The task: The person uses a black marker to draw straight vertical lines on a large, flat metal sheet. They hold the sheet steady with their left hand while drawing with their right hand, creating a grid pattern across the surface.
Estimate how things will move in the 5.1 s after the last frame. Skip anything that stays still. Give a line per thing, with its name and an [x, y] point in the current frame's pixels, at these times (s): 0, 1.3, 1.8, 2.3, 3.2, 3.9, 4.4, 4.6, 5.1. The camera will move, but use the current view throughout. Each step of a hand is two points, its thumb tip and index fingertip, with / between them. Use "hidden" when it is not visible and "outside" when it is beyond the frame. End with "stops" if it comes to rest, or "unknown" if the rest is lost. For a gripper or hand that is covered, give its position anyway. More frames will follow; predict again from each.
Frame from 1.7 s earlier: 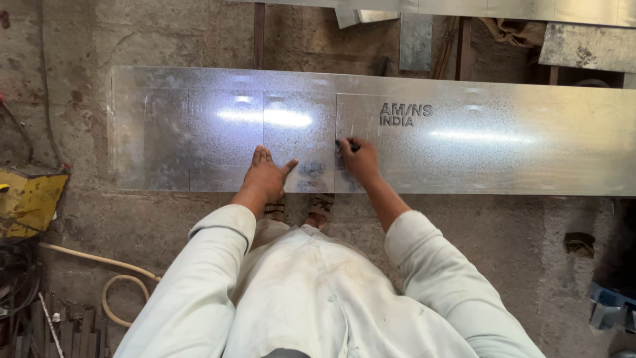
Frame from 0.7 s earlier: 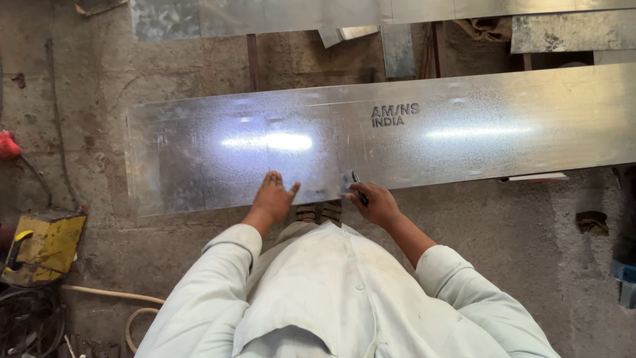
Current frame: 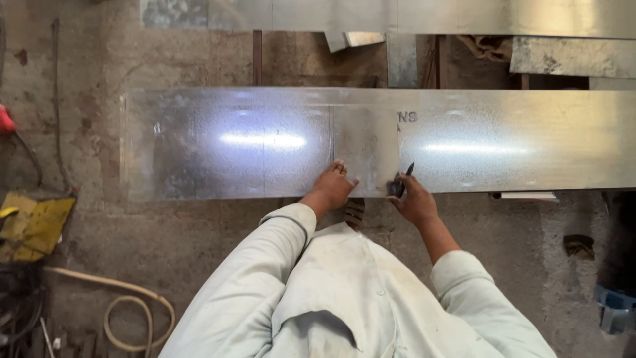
black marker: [406, 177] [388, 171] [388, 172] [388, 171] [385, 170] [393, 124] [386, 103] [385, 103] [382, 107]
small rectangular metal template plate: [366, 151] [351, 146] [353, 146] [351, 146] [349, 145] [337, 139] stops
left hand: [344, 191]/[356, 175] [325, 197]/[321, 164] [326, 197]/[323, 165] [326, 198]/[323, 165] [333, 180]/[352, 165] [320, 172]/[339, 160] stops
right hand: [388, 199]/[399, 177] [382, 194]/[383, 173] [382, 194]/[383, 174] [382, 192]/[384, 173] [380, 192]/[379, 168] [391, 119]/[386, 117] [382, 99]/[378, 97] [380, 99]/[377, 98] [376, 105]/[376, 103]

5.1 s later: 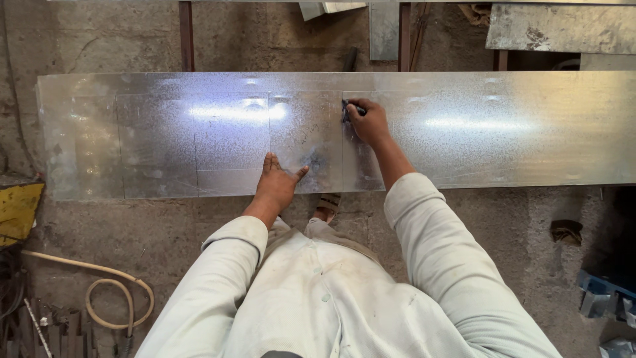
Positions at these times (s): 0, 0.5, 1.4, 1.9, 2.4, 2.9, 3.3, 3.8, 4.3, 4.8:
black marker: [356, 107] [351, 178] [372, 200] [424, 196] [411, 185] [396, 182] stops
small rectangular metal template plate: [306, 142] [301, 141] [311, 167] [383, 156] [368, 153] [359, 153] [353, 154] stops
left hand: [285, 179]/[307, 166] [281, 180]/[302, 165] [293, 210]/[307, 198] [364, 204]/[376, 193] [339, 213]/[336, 178] [325, 211]/[323, 180] [322, 209]/[321, 183] stops
right hand: [349, 105]/[350, 101] [344, 179]/[346, 172] [358, 203]/[365, 189] [396, 217]/[417, 189] [399, 211]/[405, 183] [388, 209]/[390, 182] [384, 207]/[388, 181] stops

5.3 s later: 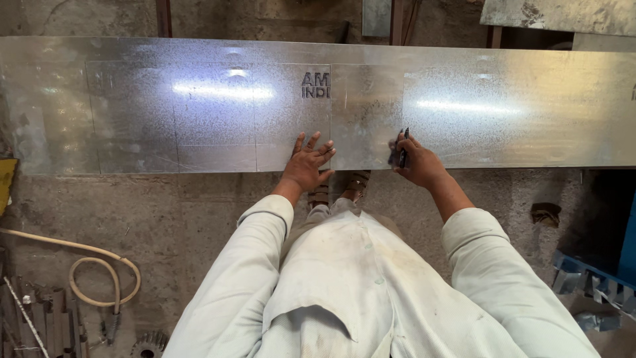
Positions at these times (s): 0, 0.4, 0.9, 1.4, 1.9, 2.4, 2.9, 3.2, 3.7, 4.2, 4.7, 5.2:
black marker: [404, 147] [404, 147] [404, 149] [404, 148] [404, 147] [403, 148] [400, 148] [399, 147] [401, 148] [425, 82] [416, 56] [416, 57]
left hand: [333, 173]/[333, 149] [332, 173]/[333, 150] [332, 173]/[333, 151] [332, 172]/[334, 151] [331, 171]/[334, 151] [332, 172]/[333, 149] [339, 165]/[342, 148] [336, 165]/[339, 148] [337, 163]/[342, 149] [341, 163]/[345, 149] stops
right hand: [396, 172]/[401, 146] [397, 172]/[401, 146] [395, 173]/[401, 148] [396, 173]/[400, 149] [395, 173]/[400, 149] [396, 173]/[398, 148] [395, 174]/[397, 148] [396, 172]/[396, 147] [397, 172]/[397, 147] [413, 89]/[419, 80] [415, 69]/[413, 58] [406, 74]/[411, 57]

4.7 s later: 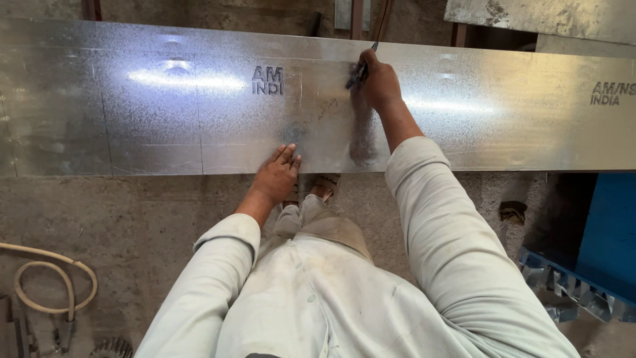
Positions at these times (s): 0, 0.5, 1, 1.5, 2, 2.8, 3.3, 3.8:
black marker: [368, 60] [368, 61] [368, 162] [360, 168] [360, 168] [363, 168] [363, 165] [349, 117]
small rectangular metal template plate: [320, 116] [318, 116] [322, 122] [319, 128] [321, 125] [325, 125] [332, 125] [316, 131]
left hand: [292, 170]/[296, 154] [291, 170]/[295, 154] [290, 174]/[294, 159] [288, 179]/[293, 163] [288, 177]/[295, 162] [304, 190]/[306, 160] [332, 176]/[331, 164] [316, 176]/[317, 170]
right hand: [368, 74]/[364, 62] [358, 79]/[363, 61] [353, 185]/[365, 162] [349, 183]/[356, 168] [350, 182]/[355, 168] [354, 180]/[359, 165] [355, 181]/[359, 164] [334, 117]/[337, 115]

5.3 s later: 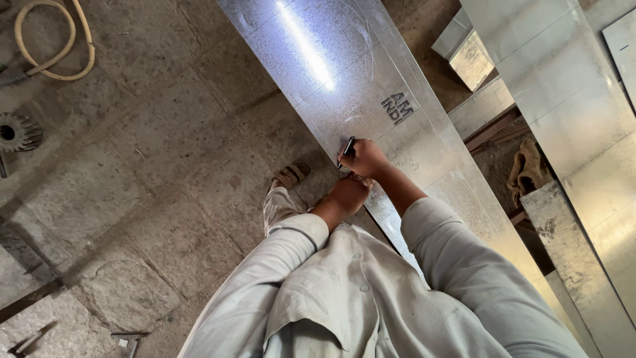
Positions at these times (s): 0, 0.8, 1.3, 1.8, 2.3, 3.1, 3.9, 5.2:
black marker: [346, 151] [420, 91] [428, 181] [409, 186] [434, 199] [459, 173] [459, 174] [467, 190]
small rectangular metal template plate: [402, 181] [390, 172] [394, 169] [392, 159] [398, 165] [400, 162] [401, 161] [409, 161]
left hand: [363, 189]/[368, 182] [357, 192]/[363, 181] [361, 192]/[365, 184] [377, 182]/[395, 174] [372, 184]/[417, 173] [381, 176]/[420, 169] [382, 176]/[420, 168] [380, 187]/[428, 170]
right hand: [342, 161]/[346, 158] [414, 101]/[423, 95] [423, 183]/[426, 175] [402, 199]/[406, 184] [432, 190]/[431, 189] [458, 169]/[460, 166] [455, 173]/[459, 168] [468, 187]/[468, 182]

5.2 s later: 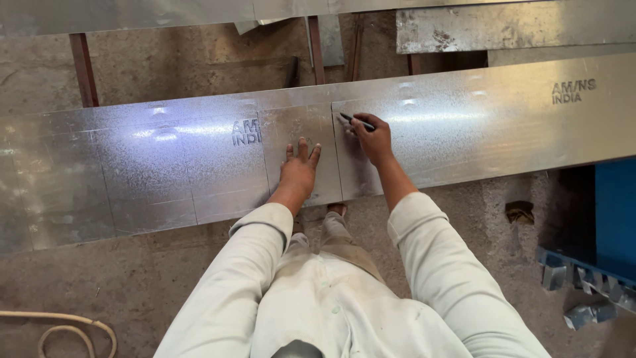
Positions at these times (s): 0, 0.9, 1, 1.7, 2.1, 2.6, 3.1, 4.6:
black marker: [358, 121] [343, 127] [344, 139] [432, 241] [446, 254] [424, 250] [327, 209] [318, 207]
small rectangular metal template plate: [299, 156] [294, 163] [294, 161] [316, 183] [354, 211] [315, 188] [283, 193] [277, 190]
left hand: [305, 193]/[319, 144] [294, 189]/[312, 150] [296, 194]/[311, 151] [320, 227]/[331, 204] [356, 252]/[374, 232] [321, 241]/[318, 208] [257, 252]/[241, 205] [248, 253]/[249, 218]
right hand: [354, 121]/[352, 116] [337, 125]/[337, 127] [338, 139]/[339, 141] [423, 243]/[420, 235] [439, 258]/[434, 247] [413, 255]/[413, 248] [320, 247]/[319, 212] [311, 243]/[314, 213]

